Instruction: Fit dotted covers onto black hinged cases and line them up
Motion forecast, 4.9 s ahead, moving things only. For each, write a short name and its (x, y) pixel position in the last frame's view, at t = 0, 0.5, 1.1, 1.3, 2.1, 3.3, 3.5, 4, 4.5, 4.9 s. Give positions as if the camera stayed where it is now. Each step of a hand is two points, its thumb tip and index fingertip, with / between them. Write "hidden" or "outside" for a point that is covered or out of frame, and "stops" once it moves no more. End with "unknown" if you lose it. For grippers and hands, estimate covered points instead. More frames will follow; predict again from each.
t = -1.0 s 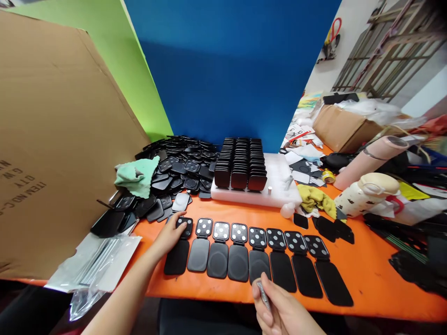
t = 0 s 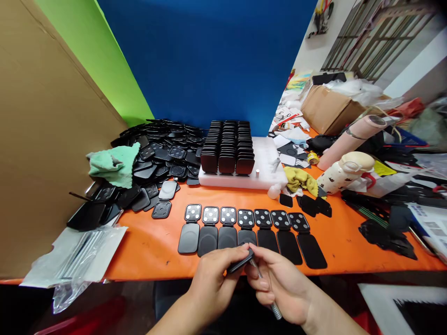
black hinged case with dots: (241, 262) (183, 235) (170, 228) stops
black hinged case with dots: (162, 210) (162, 210) (162, 210) (149, 203) (152, 195) (246, 251) (243, 250) (259, 241) (263, 243) (260, 239)
slim silver metal tool: (267, 291) (263, 289) (252, 268) (253, 267) (266, 274) (264, 258) (258, 260) (257, 236) hidden hidden
left hand: (241, 265)/(252, 252) (181, 215)/(175, 205) (177, 213)/(176, 197) (167, 207)/(166, 197) (146, 203)/(142, 198) (222, 252)/(221, 227) (242, 250)/(248, 239) (246, 271)/(251, 233) (243, 279)/(249, 236) (245, 268)/(247, 230)
right hand: (249, 246)/(246, 259) (250, 247)/(250, 267) (247, 250)/(244, 270) (249, 250)/(245, 269) (258, 249)/(248, 262) (252, 258)/(260, 271) (251, 256)/(250, 269) (260, 241)/(253, 247) (253, 246)/(254, 255) (255, 249)/(251, 257)

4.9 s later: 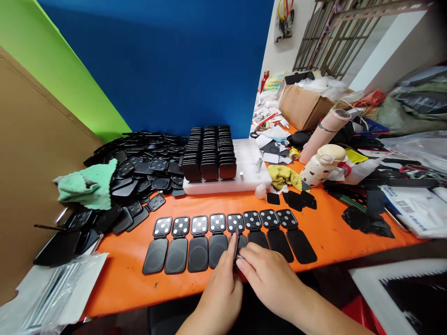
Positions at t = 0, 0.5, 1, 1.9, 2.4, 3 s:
black hinged case with dots: (237, 253) (237, 257) (239, 258) (240, 274) (236, 262) (244, 283)
slim silver metal tool: hidden hidden hidden hidden (251, 267) (256, 285)
left hand: (236, 279)/(235, 238) (237, 284)/(236, 242) (237, 286)/(235, 242) (238, 305)/(239, 249) (239, 274)/(241, 250) (236, 291)/(248, 265)
right hand: (243, 259)/(240, 267) (243, 262)/(244, 270) (245, 261)/(242, 271) (244, 254)/(248, 271) (244, 246)/(242, 265) (241, 261)/(248, 282)

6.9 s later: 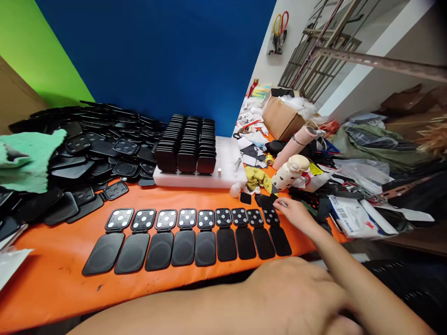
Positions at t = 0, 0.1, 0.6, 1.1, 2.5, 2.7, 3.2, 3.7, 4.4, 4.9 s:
slim silver metal tool: hidden hidden hidden hidden hidden hidden hidden (290, 234) (281, 232) (282, 227)
bunch of thin black covers: (265, 201) (264, 201) (261, 199) (261, 199) (263, 200) (263, 200) (270, 199) stops
right hand: (275, 205)/(274, 206) (270, 202)/(272, 205) (261, 205)/(268, 204) (261, 204)/(267, 203) (264, 199)/(266, 200) (262, 196)/(263, 198) (262, 190)/(263, 191) (281, 229)/(281, 227) (272, 234)/(279, 234) (275, 230)/(282, 231)

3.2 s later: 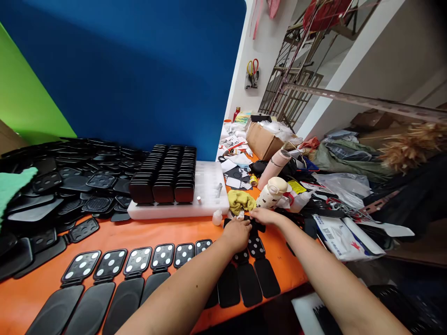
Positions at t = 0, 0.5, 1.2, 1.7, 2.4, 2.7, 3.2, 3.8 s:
slim silver metal tool: hidden (278, 266) (270, 264) (269, 258) stops
left hand: (253, 235)/(254, 226) (255, 231)/(256, 222) (253, 226)/(254, 219) (253, 228)/(253, 218) (254, 229)/(253, 219) (253, 228)/(254, 221) (260, 229)/(261, 222) (241, 234)/(244, 231)
right hand: (248, 214)/(250, 215) (268, 260)/(269, 256) (260, 266)/(268, 266) (262, 261)/(270, 262) stops

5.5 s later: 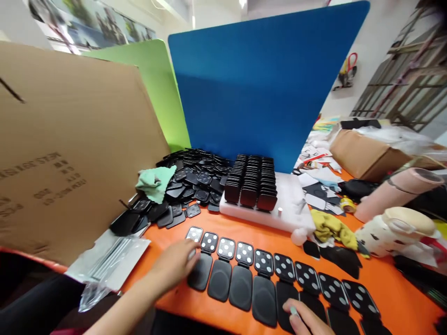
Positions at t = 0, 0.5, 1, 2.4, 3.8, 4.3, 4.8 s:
black hinged case with dots: (184, 215) (191, 213) (191, 214) (259, 278) (262, 306) (250, 316) outside
slim silver metal tool: hidden hidden (292, 324) hidden hidden hidden outside
left hand: (198, 257)/(202, 252) (193, 215)/(193, 209) (194, 214)/(194, 205) (259, 294)/(263, 261) outside/(265, 292) (258, 320)/(263, 309) outside

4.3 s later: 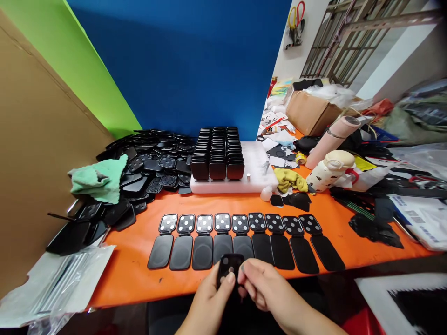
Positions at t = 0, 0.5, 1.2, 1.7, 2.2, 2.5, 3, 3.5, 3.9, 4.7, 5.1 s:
black hinged case with dots: (230, 275) (244, 304) (243, 298) (259, 300) (241, 292) (244, 289) (137, 250) (140, 247) stops
slim silver metal tool: hidden (256, 309) (253, 311) (279, 300) (294, 294) (293, 295) (292, 300) stops
small white glue bottle: (266, 193) (266, 193) (266, 193) (266, 193) (266, 193) (266, 193) (266, 193) (266, 193) (266, 193) (299, 196) (336, 210)
left hand: (236, 276)/(241, 264) (228, 315)/(253, 284) (239, 308)/(254, 287) (260, 320)/(278, 305) (243, 252)/(244, 249) (246, 257)/(245, 252) (150, 223)/(142, 213) (208, 237)/(208, 221) unknown
right hand: (242, 262)/(241, 284) (244, 277)/(251, 302) (245, 287)/(247, 301) (261, 281)/(272, 308) (285, 276)/(281, 284) (288, 281)/(291, 301) (275, 258)/(270, 239) (275, 258)/(269, 233) (279, 255)/(270, 234) (299, 188)/(298, 190) (328, 201)/(327, 207)

